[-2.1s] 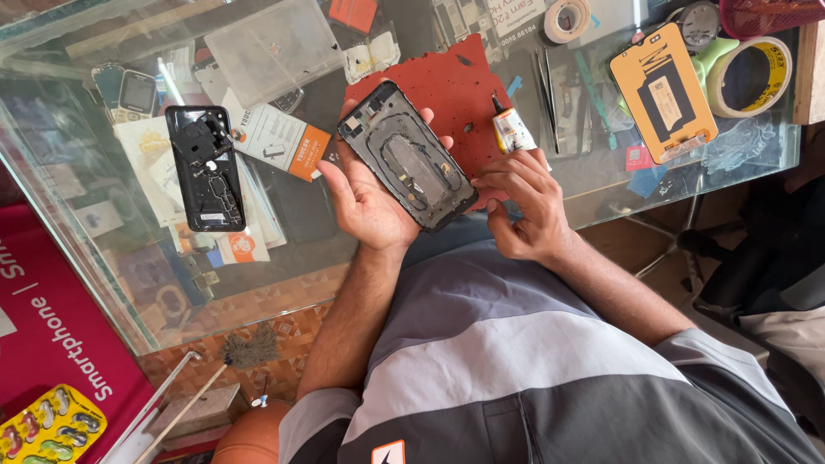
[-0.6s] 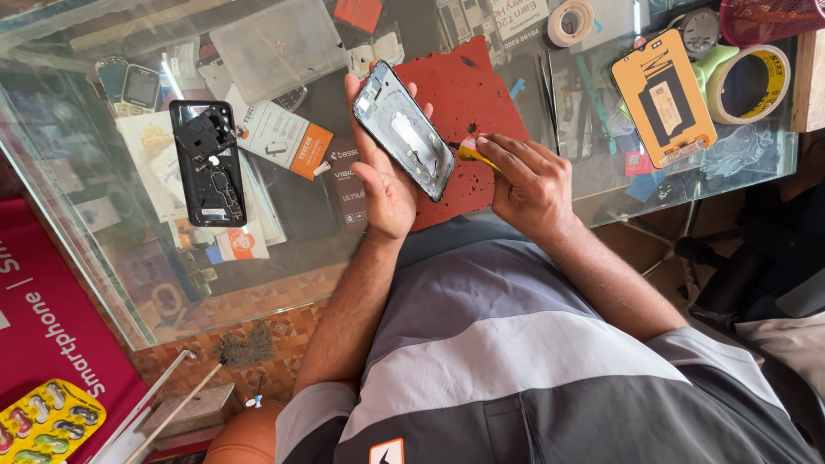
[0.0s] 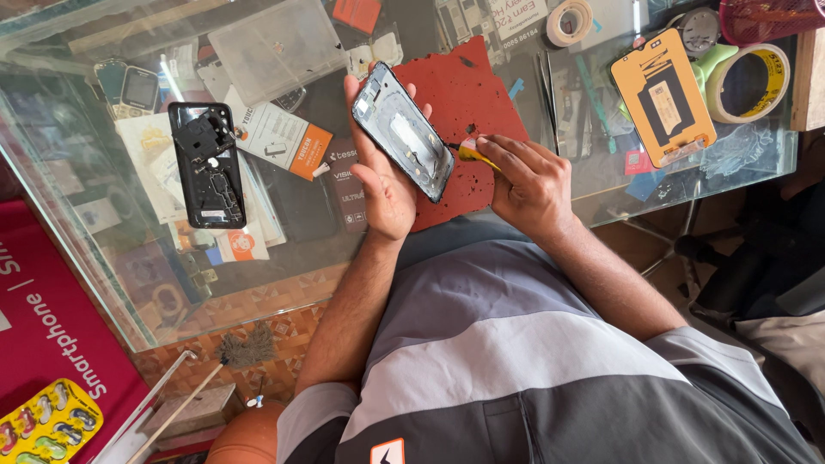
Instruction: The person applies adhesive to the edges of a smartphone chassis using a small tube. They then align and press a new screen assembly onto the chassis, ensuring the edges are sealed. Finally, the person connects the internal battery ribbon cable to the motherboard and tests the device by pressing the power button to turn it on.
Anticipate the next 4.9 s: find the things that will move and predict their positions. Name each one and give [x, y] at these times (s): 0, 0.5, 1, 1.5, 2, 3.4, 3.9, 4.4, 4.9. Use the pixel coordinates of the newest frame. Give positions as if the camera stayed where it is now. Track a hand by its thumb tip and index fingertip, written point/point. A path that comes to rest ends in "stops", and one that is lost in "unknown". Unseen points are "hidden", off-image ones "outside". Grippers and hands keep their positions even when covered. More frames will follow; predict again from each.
yellow and white adhesive tube: [482, 157] [484, 161] [486, 163] [488, 166] [488, 171] [487, 176] [489, 170] [488, 166] [548, 117]
left hand: [350, 174]/[352, 84] [351, 175]/[353, 85] [348, 174]/[348, 82] [347, 174]/[350, 82] [347, 172]/[349, 82] [346, 173]/[347, 84] [344, 171]/[347, 86] [340, 167]/[345, 90] [334, 137]/[366, 80]
right hand: [495, 157]/[478, 141] [496, 159]/[479, 146] [501, 164]/[484, 148] [505, 168]/[486, 152] [503, 171]/[487, 156] [505, 175]/[487, 161] [504, 172]/[489, 157] [507, 169]/[488, 152] [553, 129]/[557, 104]

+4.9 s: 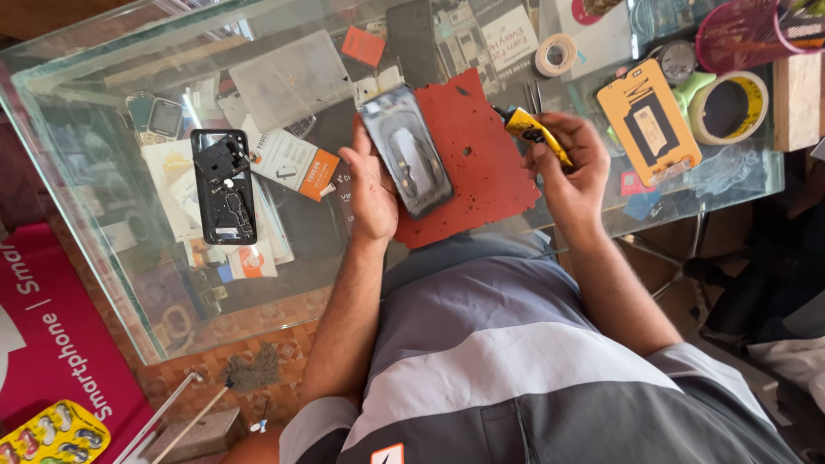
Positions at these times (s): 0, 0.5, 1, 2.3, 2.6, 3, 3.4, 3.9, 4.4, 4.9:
open smartphone chassis: [406, 151] [428, 172] stops
yellow and white adhesive tube: [536, 134] [509, 171] [437, 194] [476, 175] [460, 208] [426, 206] [437, 177] [473, 153] [454, 214] [552, 136]
left hand: [339, 153]/[369, 103] [378, 138]/[416, 118] [344, 146]/[410, 122] [345, 148]/[410, 123] [344, 146]/[410, 123] [345, 147]/[413, 122] [348, 146]/[414, 122] [346, 147]/[414, 122] [340, 145]/[409, 120] [387, 145]/[413, 112]
right hand: [541, 144]/[544, 122] [503, 172]/[498, 154] [469, 192]/[439, 183] [495, 169]/[475, 162] [494, 208]/[463, 193] [458, 204]/[427, 197] [473, 178]/[441, 165] [503, 151]/[478, 142] [474, 221]/[453, 201] [567, 132]/[555, 127]

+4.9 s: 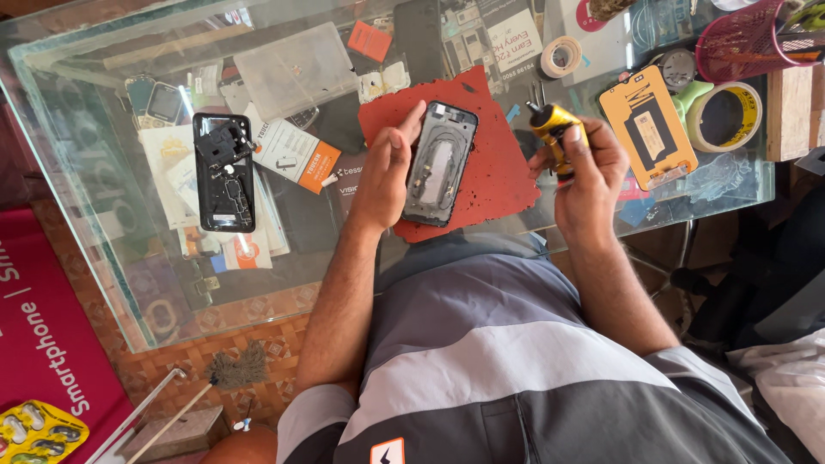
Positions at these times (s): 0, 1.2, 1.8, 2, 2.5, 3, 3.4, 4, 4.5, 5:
yellow and white adhesive tube: [558, 134] [323, 190] [413, 238] [430, 238] [437, 243] [439, 244] [439, 245] [440, 244] [455, 239] [462, 225]
small white tube cap: [329, 180] [341, 170] [444, 222] [464, 226] [493, 237] [491, 241] [488, 240] [489, 239] [488, 230] [487, 220]
left hand: [394, 135]/[420, 104] [339, 182]/[319, 162] [442, 226]/[441, 227] [457, 231]/[458, 231] [455, 230]/[437, 235] [453, 231]/[436, 236] [453, 229]/[433, 236] [456, 228]/[437, 236] [467, 209]/[441, 229] [485, 222]/[451, 219]
right hand: [574, 131]/[561, 126] [546, 176]/[535, 161] [450, 254]/[461, 222] [463, 238]/[468, 218] [492, 242]/[483, 231] [486, 245]/[481, 234] [484, 244]/[479, 233] [487, 243]/[480, 233] [468, 236]/[484, 242] [485, 236]/[500, 216]

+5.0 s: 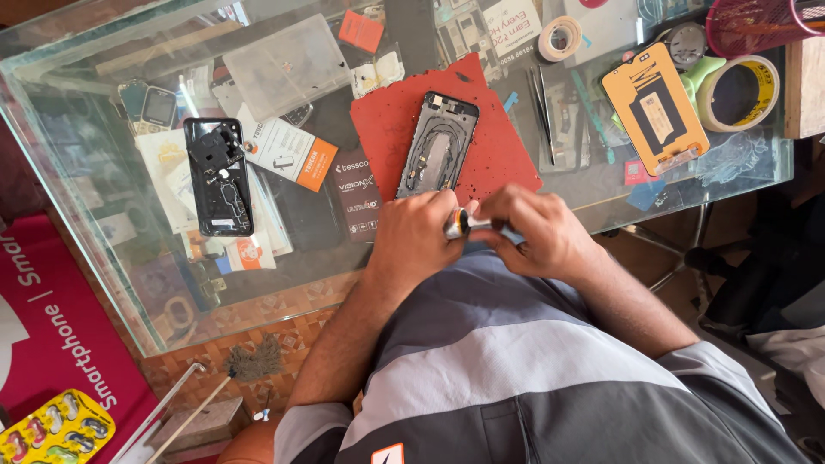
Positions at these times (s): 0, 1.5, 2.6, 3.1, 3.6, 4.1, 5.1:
open smartphone chassis: [437, 152] [434, 155] [419, 127] [422, 128] [418, 135] [410, 141] [406, 156]
yellow and white adhesive tube: [455, 227] [535, 85] stops
screen assembly with orange backing: [655, 108] [655, 108] [655, 108] [655, 108] [655, 108] [655, 103] [641, 90]
small white tube cap: [480, 222] [563, 141] stops
left hand: [480, 222]/[445, 219] [373, 223]/[362, 200] [423, 169]/[366, 109] [428, 175]/[373, 114] [424, 182]/[349, 123] [418, 183]/[352, 120] [413, 196]/[355, 130]
right hand: [477, 238]/[492, 217] [476, 141]/[476, 94] [551, 114]/[563, 86] [634, 111]/[657, 80] [586, 113]/[612, 83] [646, 139]/[712, 90] [666, 121]/[643, 68]

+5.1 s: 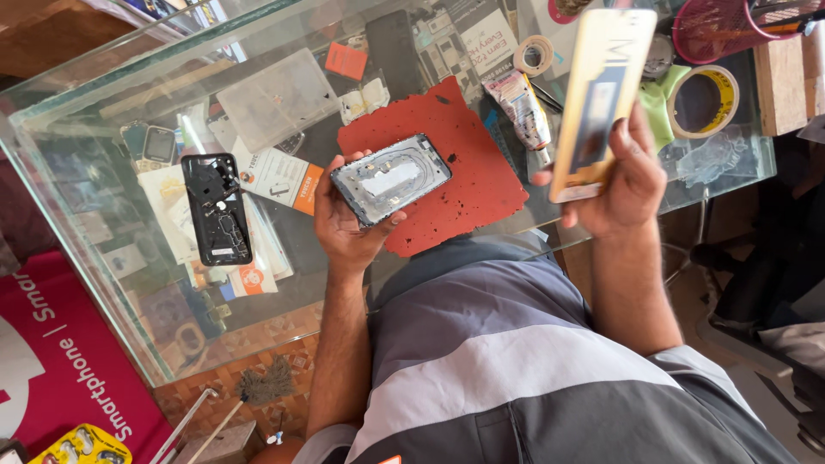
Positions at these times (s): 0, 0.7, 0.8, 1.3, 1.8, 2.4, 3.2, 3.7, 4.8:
open smartphone chassis: [391, 179] [388, 184] [386, 186] [392, 218] [411, 222] stops
screen assembly with orange backing: [601, 106] [550, 95] [555, 92] [509, 164] [436, 191] [420, 203] [412, 209] [401, 216] [392, 229]
left hand: [401, 217]/[340, 158] [398, 219]/[336, 165] [394, 219]/[335, 163] [374, 258]/[343, 170] [408, 254]/[362, 160] [414, 254]/[369, 161] [417, 253]/[373, 164] [418, 254]/[376, 163] [417, 246]/[378, 164]
right hand: [629, 132]/[604, 83] [592, 144]/[545, 88] [613, 122]/[527, 91] [527, 236]/[505, 139] [483, 241]/[462, 164] [471, 250]/[451, 175] [466, 251]/[445, 179] [462, 259]/[437, 184] [462, 267]/[430, 189]

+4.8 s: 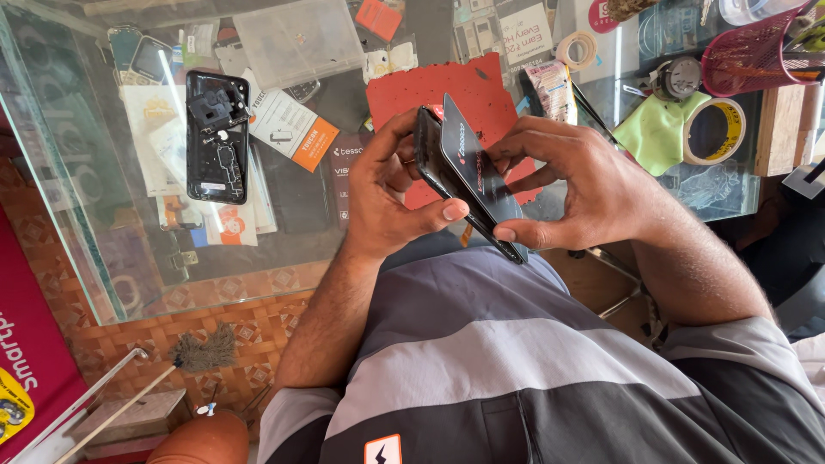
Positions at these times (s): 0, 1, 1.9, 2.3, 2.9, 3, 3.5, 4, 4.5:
open smartphone chassis: [459, 188] [466, 186] [463, 177] [424, 178] [427, 178] [426, 178] [428, 186] [455, 194] [464, 192]
screen assembly with orange backing: [477, 170] [476, 165] [516, 148] [610, 98] [617, 100] [621, 96] [631, 108] [553, 161] [509, 158]
left hand: [462, 207]/[436, 114] [465, 196]/[442, 107] [463, 189]/[430, 106] [411, 181]/[378, 108] [413, 184]/[379, 110] [411, 184]/[377, 110] [412, 204]/[382, 114] [454, 229]/[419, 121] [462, 225]/[427, 120]
right hand: [504, 236]/[485, 151] [505, 224]/[488, 157] [537, 204]/[516, 148] [642, 147]/[575, 85] [564, 178]/[565, 110] [566, 174]/[565, 116] [671, 158]/[574, 113] [545, 246]/[539, 135] [523, 226]/[504, 132]

